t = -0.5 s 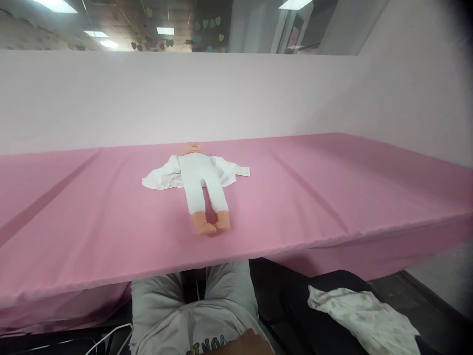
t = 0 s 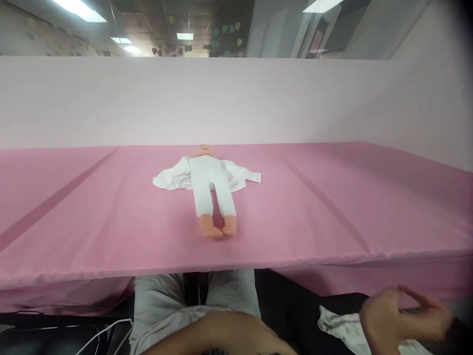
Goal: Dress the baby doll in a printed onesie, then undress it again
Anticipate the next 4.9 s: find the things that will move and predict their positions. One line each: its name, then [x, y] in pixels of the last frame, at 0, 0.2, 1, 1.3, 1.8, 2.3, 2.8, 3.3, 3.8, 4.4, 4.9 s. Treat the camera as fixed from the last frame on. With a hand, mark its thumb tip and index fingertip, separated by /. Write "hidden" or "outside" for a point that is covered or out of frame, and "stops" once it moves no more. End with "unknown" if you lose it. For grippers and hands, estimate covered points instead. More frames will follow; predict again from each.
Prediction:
left hand: outside [288, 347]/[312, 342] [190, 162]/[193, 164] [188, 164]/[189, 164] [185, 167]/[181, 165] [176, 175]/[171, 175] [177, 172]/[172, 173] [175, 174]/[169, 175] [170, 174]/[171, 174] [168, 177]/[171, 173] [166, 178]/[172, 170]
right hand: [387, 284]/[389, 269] [351, 258]/[352, 251] [200, 162]/[195, 160] [192, 163]/[188, 163] [188, 167]/[187, 165] [190, 165]/[185, 164] [183, 176]/[178, 175] [183, 174]/[176, 169] [185, 168]/[179, 161] stops

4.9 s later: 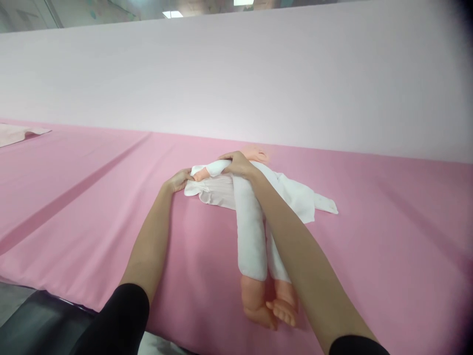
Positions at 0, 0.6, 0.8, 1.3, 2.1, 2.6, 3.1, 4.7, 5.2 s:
baby doll: [257, 196] [256, 197] [256, 194] [256, 194] [251, 194] [247, 195] [244, 194] [248, 195] [248, 194]
white baby shirt: [220, 191] [218, 191] [219, 190] [292, 195] [300, 203] [291, 208] [287, 203] [290, 207] [293, 208]
left hand: [196, 182]/[205, 172] [202, 177]/[204, 164] [200, 173]/[202, 169] [207, 169]/[202, 174] [283, 186]/[283, 185] [282, 191]/[283, 183] [287, 190]/[281, 179] [287, 188]/[295, 181] [283, 188]/[299, 184]
right hand: [223, 172]/[216, 162] [230, 173]/[225, 163] [276, 176]/[272, 174] [281, 177]/[286, 174] [290, 183]/[289, 184] [295, 183]/[297, 184] [308, 190]/[301, 184] [310, 192]/[306, 187] unknown

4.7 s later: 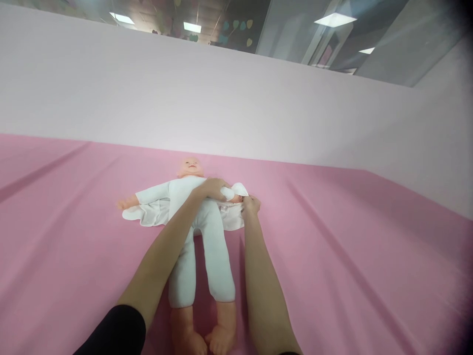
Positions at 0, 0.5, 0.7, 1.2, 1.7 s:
left hand: [224, 200]/[231, 193] [220, 200]/[232, 195] [224, 197]/[236, 190] [224, 189]/[225, 184] [193, 186]/[191, 179]

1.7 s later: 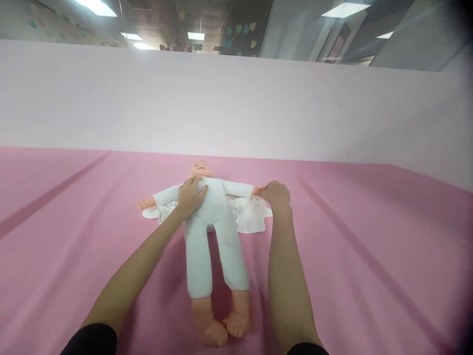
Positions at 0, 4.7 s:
baby doll: [208, 209] [126, 192]
white baby shirt: [247, 214] [214, 209]
left hand: [205, 186]/[203, 180] [180, 193]/[179, 197]
right hand: [262, 194]/[265, 191] [241, 193]/[242, 190]

